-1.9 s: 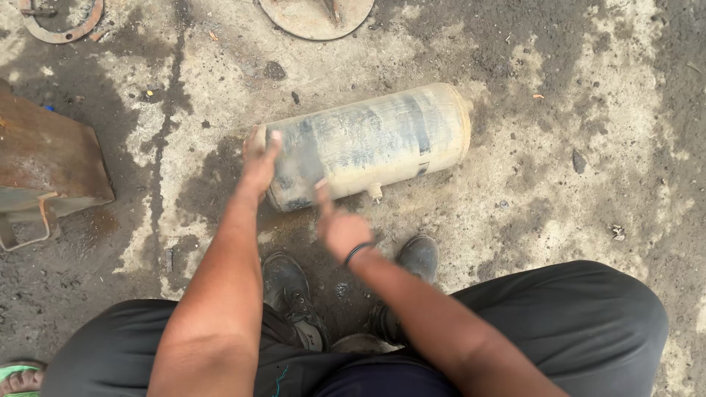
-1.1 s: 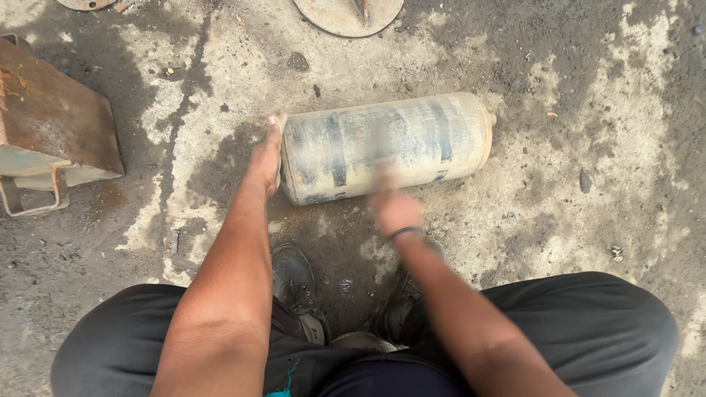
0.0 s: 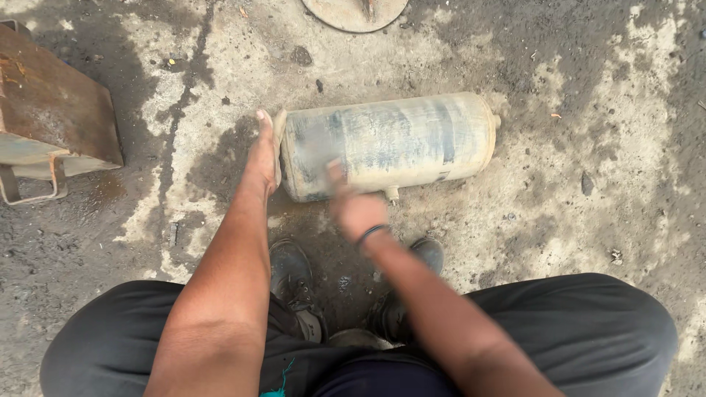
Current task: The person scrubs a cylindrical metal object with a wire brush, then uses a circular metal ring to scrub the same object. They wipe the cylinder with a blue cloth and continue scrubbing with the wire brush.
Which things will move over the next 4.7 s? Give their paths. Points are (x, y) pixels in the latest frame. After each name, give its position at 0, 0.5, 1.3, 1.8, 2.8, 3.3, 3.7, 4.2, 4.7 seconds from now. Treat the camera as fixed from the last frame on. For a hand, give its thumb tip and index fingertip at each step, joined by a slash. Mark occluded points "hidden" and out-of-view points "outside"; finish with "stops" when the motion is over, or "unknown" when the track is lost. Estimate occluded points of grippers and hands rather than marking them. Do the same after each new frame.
wire brush: (328, 158) (314, 170) (422, 141) (342, 162) (373, 159) (459, 148) (468, 135) (392, 140) (321, 178)
left hand: (259, 108)/(288, 110) (264, 114)/(287, 116) (277, 119)/(279, 129) (297, 117)/(281, 112) (303, 115)/(283, 108) (301, 117)/(278, 109) (300, 119)/(275, 110) (303, 121)/(276, 109) (303, 116)/(286, 113)
right hand: (337, 197)/(345, 169) (324, 210)/(328, 175) (410, 180)/(420, 161) (364, 209)/(359, 183) (360, 204)/(375, 166) (434, 168)/(436, 161) (442, 164)/(441, 175) (393, 174)/(397, 190) (342, 207)/(352, 207)

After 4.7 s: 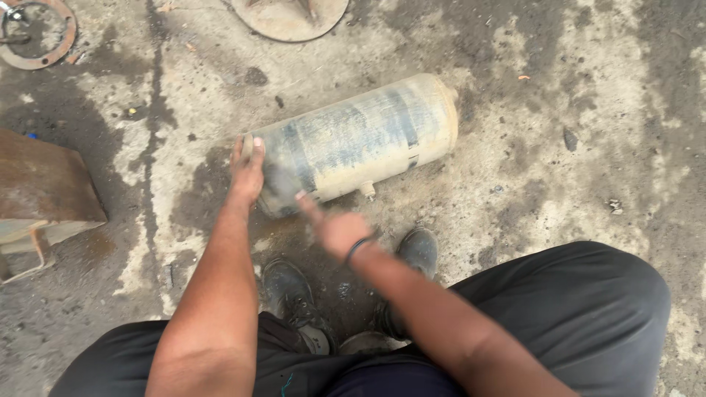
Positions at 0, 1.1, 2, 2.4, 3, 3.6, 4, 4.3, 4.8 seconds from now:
wire brush: (295, 191) (296, 182) (440, 114) (300, 180) (311, 167) (353, 141) (344, 160) (312, 129) (320, 169)
left hand: (260, 136)/(248, 136) (255, 136)/(242, 134) (252, 138)/(237, 137) (251, 140)/(242, 137) (245, 140)/(242, 140) (245, 140)/(245, 140) (252, 138)/(246, 140) (264, 145)/(252, 139) (278, 145)/(254, 140)
right hand: (320, 215)/(332, 212) (319, 220)/(320, 197) (414, 146)/(442, 116) (336, 212)/(328, 195) (327, 209)/(327, 175) (355, 185)/(362, 181) (353, 197)/(355, 168) (317, 164)/(322, 125) (322, 204)/(333, 166)

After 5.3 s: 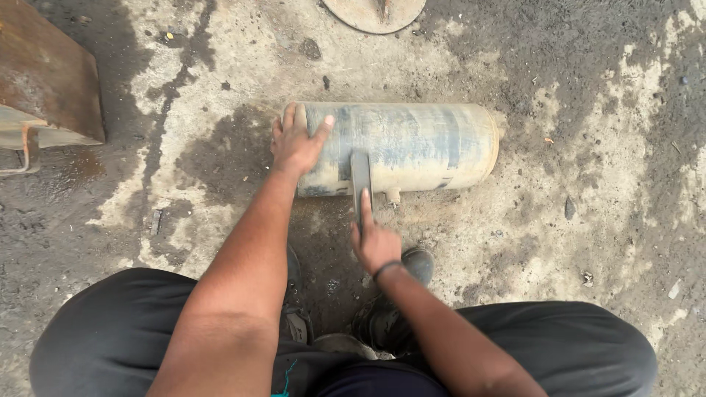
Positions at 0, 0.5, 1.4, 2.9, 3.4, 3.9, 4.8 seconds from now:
wire brush: (362, 189) (365, 129) (349, 125) (319, 132) (321, 112) (321, 119) (321, 175)
left hand: (333, 121)/(297, 105) (335, 121)/(299, 105) (332, 124)/(304, 108) (278, 111)/(295, 121) (275, 110)/(291, 123) (280, 116)/(298, 122) (284, 112)/(296, 119)
right hand: (353, 214)/(373, 180) (355, 166)/(378, 135) (343, 169)/(361, 133) (314, 182)/(333, 139) (307, 144)/(327, 101) (307, 150)/(328, 110) (320, 222)/(332, 180)

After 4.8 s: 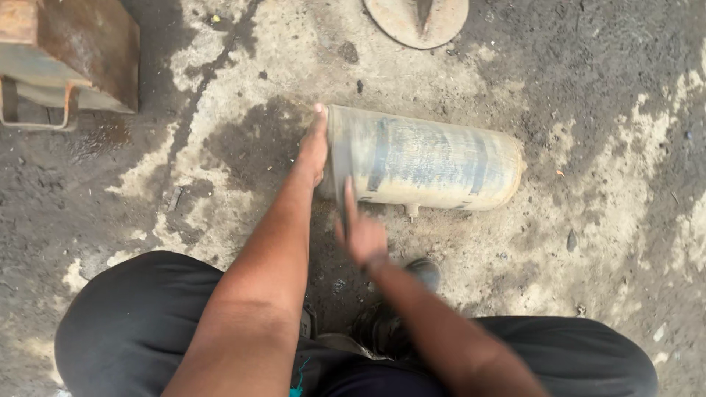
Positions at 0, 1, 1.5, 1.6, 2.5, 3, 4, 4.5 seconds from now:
wire brush: (343, 176) (394, 120) (404, 137) (407, 122) (402, 192) (412, 138) (415, 149) (422, 187)
left hand: (318, 112)/(323, 120) (358, 157)/(322, 115) (370, 152)/(325, 108) (367, 157)/(326, 116) (382, 180)/(358, 114) (376, 188)/(361, 117) (380, 191)/(374, 121) (382, 192)/(380, 120)
right hand: (336, 221)/(353, 183) (376, 139)/(403, 106) (387, 167)/(410, 143) (392, 142)/(417, 114) (389, 223)/(412, 192) (396, 173)/(423, 138) (405, 185)/(425, 157) (406, 211)/(431, 184)

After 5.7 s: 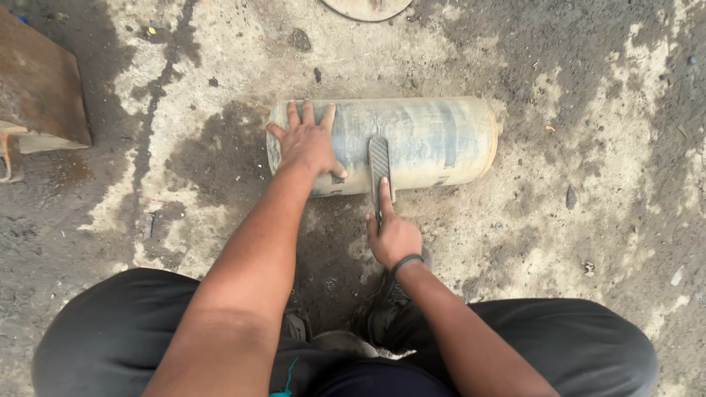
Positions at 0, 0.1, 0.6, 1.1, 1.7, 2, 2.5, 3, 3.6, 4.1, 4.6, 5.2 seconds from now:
wire brush: (381, 174) (379, 154) (379, 178) (382, 121) (380, 111) (379, 138) (377, 174) (381, 151) (398, 140) (408, 96) (423, 102) (427, 102)
left hand: (345, 180)/(329, 104) (344, 182)/(328, 105) (343, 183)/(325, 106) (344, 181)/(327, 101) (344, 186)/(326, 106) (347, 185)/(328, 104) (346, 184)/(328, 106) (346, 182)/(329, 103) (348, 181)/(332, 101) (352, 181)/(336, 103) (346, 172)/(344, 97) (376, 189)/(381, 105)
right hand: (367, 205)/(390, 168) (369, 191)/(390, 158) (367, 206)/(391, 172) (369, 160)/(392, 125) (368, 148)/(390, 117) (370, 177)/(391, 142) (364, 206)/(390, 170) (365, 188)/(391, 156) (382, 173)/(407, 145) (392, 125)/(415, 95) (409, 124)/(435, 86) (410, 136)/(436, 106)

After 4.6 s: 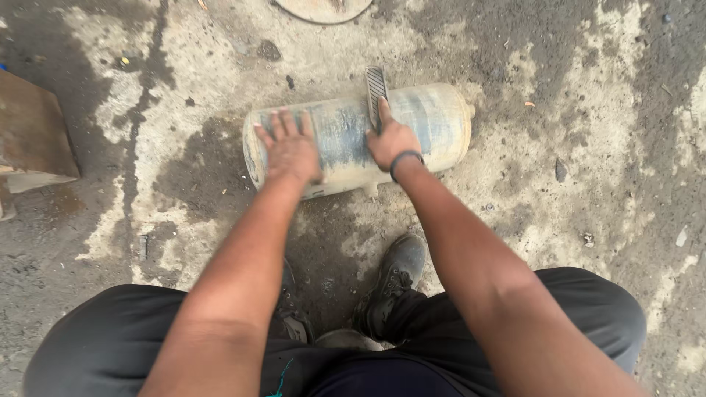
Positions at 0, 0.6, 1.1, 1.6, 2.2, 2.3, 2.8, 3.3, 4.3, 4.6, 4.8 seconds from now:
dusty metal cylindrical tank: (357, 141) (353, 139) (350, 135) (346, 140) (352, 134) (348, 139) (348, 138) (350, 138) (353, 151) (359, 175) (368, 185)
wire brush: (377, 99) (383, 99) (384, 147) (389, 167) (391, 151) (395, 171) (384, 154) (403, 129) (450, 142) (457, 125) (434, 122)
left hand: (315, 178)/(300, 107) (346, 189)/(337, 108) (347, 181)/(337, 101) (343, 181)/(333, 103) (347, 175)/(339, 97) (346, 178)/(337, 99) (342, 178)/(332, 101) (348, 180)/(336, 102) (351, 198)/(345, 125) (364, 203)/(350, 168) (347, 178)/(328, 162)
right hand: (368, 122)/(386, 82) (373, 134)/(393, 101) (378, 184)/(397, 152) (380, 198)/(401, 164) (380, 187)/(402, 153) (389, 198)/(410, 168) (375, 185)/(398, 151) (395, 167)/(410, 131) (431, 168)/(461, 146) (431, 155)/(467, 131) (414, 161)/(443, 131)

